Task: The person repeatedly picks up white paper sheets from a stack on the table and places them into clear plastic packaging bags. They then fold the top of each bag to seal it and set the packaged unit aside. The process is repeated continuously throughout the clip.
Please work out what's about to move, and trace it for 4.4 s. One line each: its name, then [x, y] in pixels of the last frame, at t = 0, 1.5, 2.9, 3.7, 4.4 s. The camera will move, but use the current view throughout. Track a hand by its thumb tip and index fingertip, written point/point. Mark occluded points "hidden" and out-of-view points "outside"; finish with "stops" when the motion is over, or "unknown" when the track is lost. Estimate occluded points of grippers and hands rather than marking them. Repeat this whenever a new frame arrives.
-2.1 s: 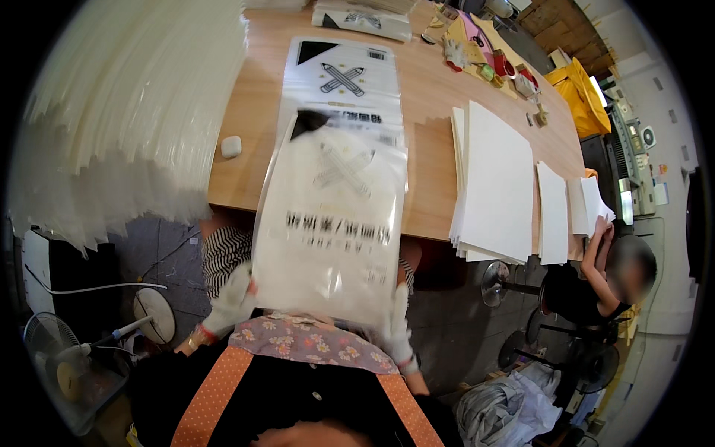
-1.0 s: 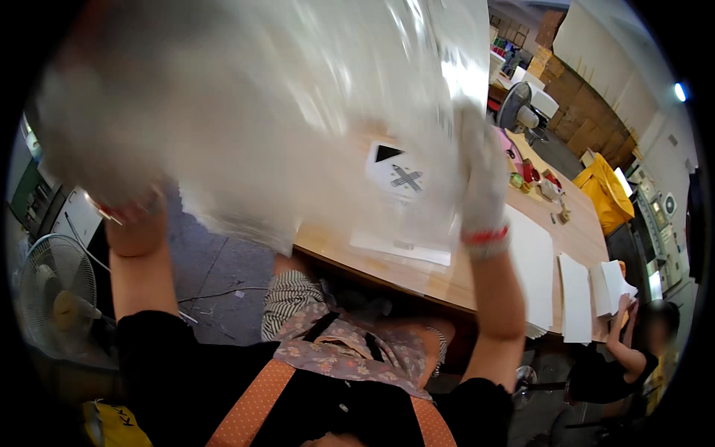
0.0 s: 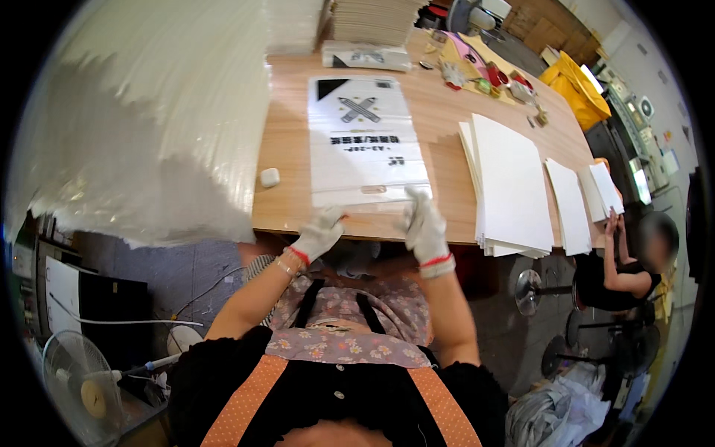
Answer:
printed clear plastic bag: [364, 140] [369, 140] [357, 157] [350, 149] [371, 174]
batch of white paper sheets: [511, 184] [511, 184] [446, 226] [421, 230] [362, 232]
left hand: [340, 220]/[341, 216] [366, 138]/[367, 129] [414, 287]/[423, 258] [411, 167]/[413, 160] [312, 220]/[312, 211]
right hand: [424, 192]/[403, 190] [356, 196]/[362, 185] [437, 265]/[437, 252] [439, 249]/[439, 238] [421, 232]/[435, 213]

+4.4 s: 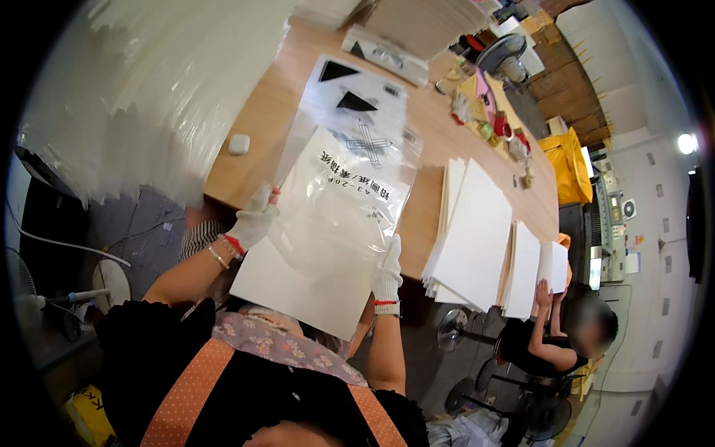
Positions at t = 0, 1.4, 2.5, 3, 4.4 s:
printed clear plastic bag: [352, 87] [352, 87] [352, 139] [353, 135] [365, 173]

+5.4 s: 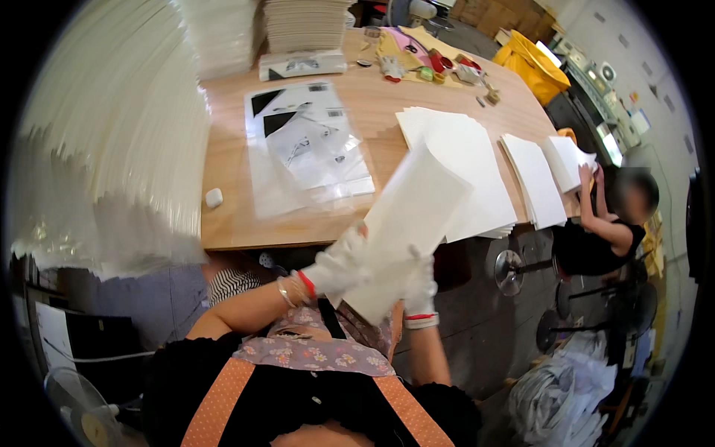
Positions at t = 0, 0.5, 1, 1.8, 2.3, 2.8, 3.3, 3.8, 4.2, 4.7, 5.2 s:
printed clear plastic bag: [309, 160] [285, 159] [315, 162] [312, 235] [310, 192] hidden hidden hidden hidden hidden hidden
batch of white paper sheets: [402, 229] [354, 198] [336, 235] [313, 245] hidden hidden hidden hidden hidden hidden hidden
printed clear plastic bag: [296, 101] [296, 101] [296, 101] [296, 101] [296, 101] [296, 101] [296, 101] [307, 147] [300, 152] [300, 158] [297, 159]
left hand: [363, 265]/[368, 235] [296, 141]/[292, 123] [329, 222]/[337, 206] [267, 311]/[264, 302] [278, 240]/[277, 240] unknown
right hand: [418, 251]/[412, 248] [393, 248]/[390, 231] [372, 202]/[386, 191] [362, 308]/[364, 290] [354, 252]/[348, 244] unknown

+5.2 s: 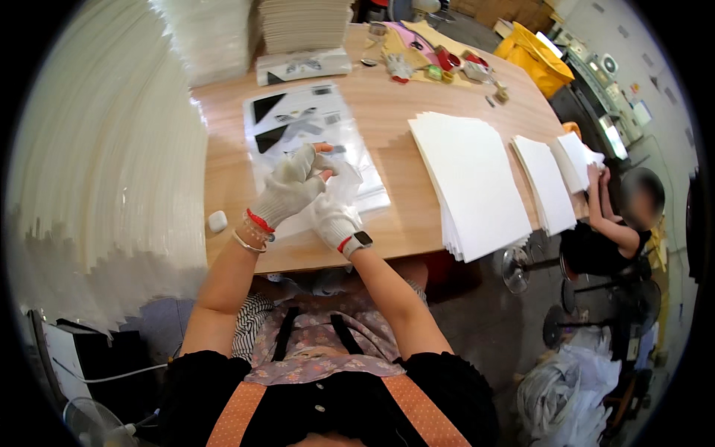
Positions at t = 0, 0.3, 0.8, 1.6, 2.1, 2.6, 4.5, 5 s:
printed clear plastic bag: [304, 173] [317, 194] [310, 182] [304, 189] [336, 188] [328, 176] hidden hidden
batch of white paper sheets: [475, 181] [475, 181] [472, 197] [430, 238] [388, 250] [334, 247] hidden hidden
left hand: [326, 175]/[326, 155] [300, 190]/[293, 163] [413, 272]/[419, 265] [338, 221]/[331, 187] [395, 235]/[404, 222] [287, 229]/[289, 216] unknown
right hand: [312, 205]/[313, 196] [434, 257]/[445, 233] [456, 251]/[451, 247] [418, 283]/[423, 270] [408, 263]/[410, 244] [385, 216]/[394, 205] unknown

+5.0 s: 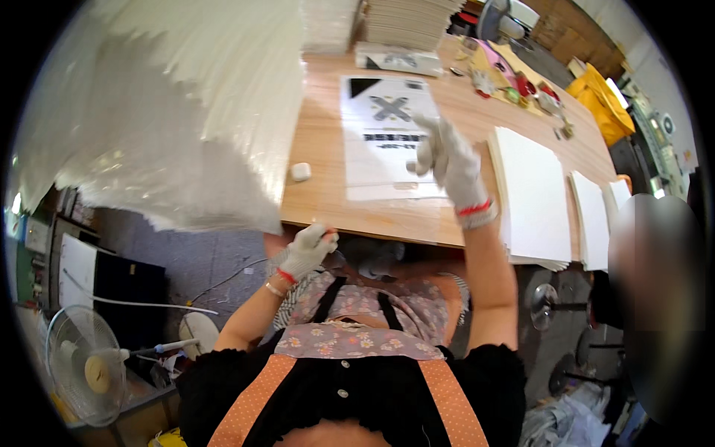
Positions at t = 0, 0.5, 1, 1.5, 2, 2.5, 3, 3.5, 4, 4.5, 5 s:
printed clear plastic bag: [391, 139] [403, 135] [401, 143] [402, 151] [394, 156] [394, 156] [394, 156] [388, 163] [409, 165] [396, 221] [396, 222]
batch of white paper sheets: [531, 196] [531, 196] [531, 196] [531, 196] [536, 199] [504, 232] [480, 232] [451, 209] [402, 227] [390, 234] [399, 216]
left hand: [334, 234]/[334, 237] [405, 181]/[397, 183] [356, 117]/[360, 122] [411, 142]/[412, 128] [390, 191]/[391, 166] [469, 245]/[473, 249] [430, 307]/[450, 271] [414, 126]/[423, 120] [416, 235]/[428, 225] [331, 268]/[332, 258] [329, 288]/[333, 285]
right hand: [451, 120]/[414, 118] [443, 263]/[432, 263] [418, 183]/[426, 186] [390, 198]/[392, 187] [508, 251]/[528, 231] [473, 283]/[471, 263] [460, 262]/[463, 254] [473, 271]/[476, 257] [447, 216]/[466, 201] [440, 285]/[450, 265] [445, 315]/[446, 298]

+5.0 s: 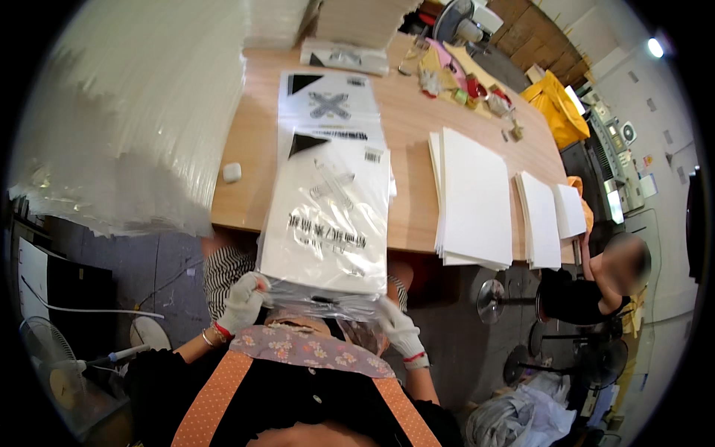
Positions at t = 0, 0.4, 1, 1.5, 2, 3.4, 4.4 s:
printed clear plastic bag: [330, 221] [342, 128] hidden hidden hidden hidden hidden
printed clear plastic bag: [330, 112] [330, 112] [330, 112] [330, 112] [333, 134] [327, 159] [327, 159]
batch of white paper sheets: [477, 196] [477, 196] [477, 196] [477, 196] [477, 196] [477, 197] [408, 237]
left hand: [261, 293]/[265, 290] [321, 301]/[323, 298] unknown
right hand: [383, 315]/[383, 298] [359, 235]/[352, 221] unknown

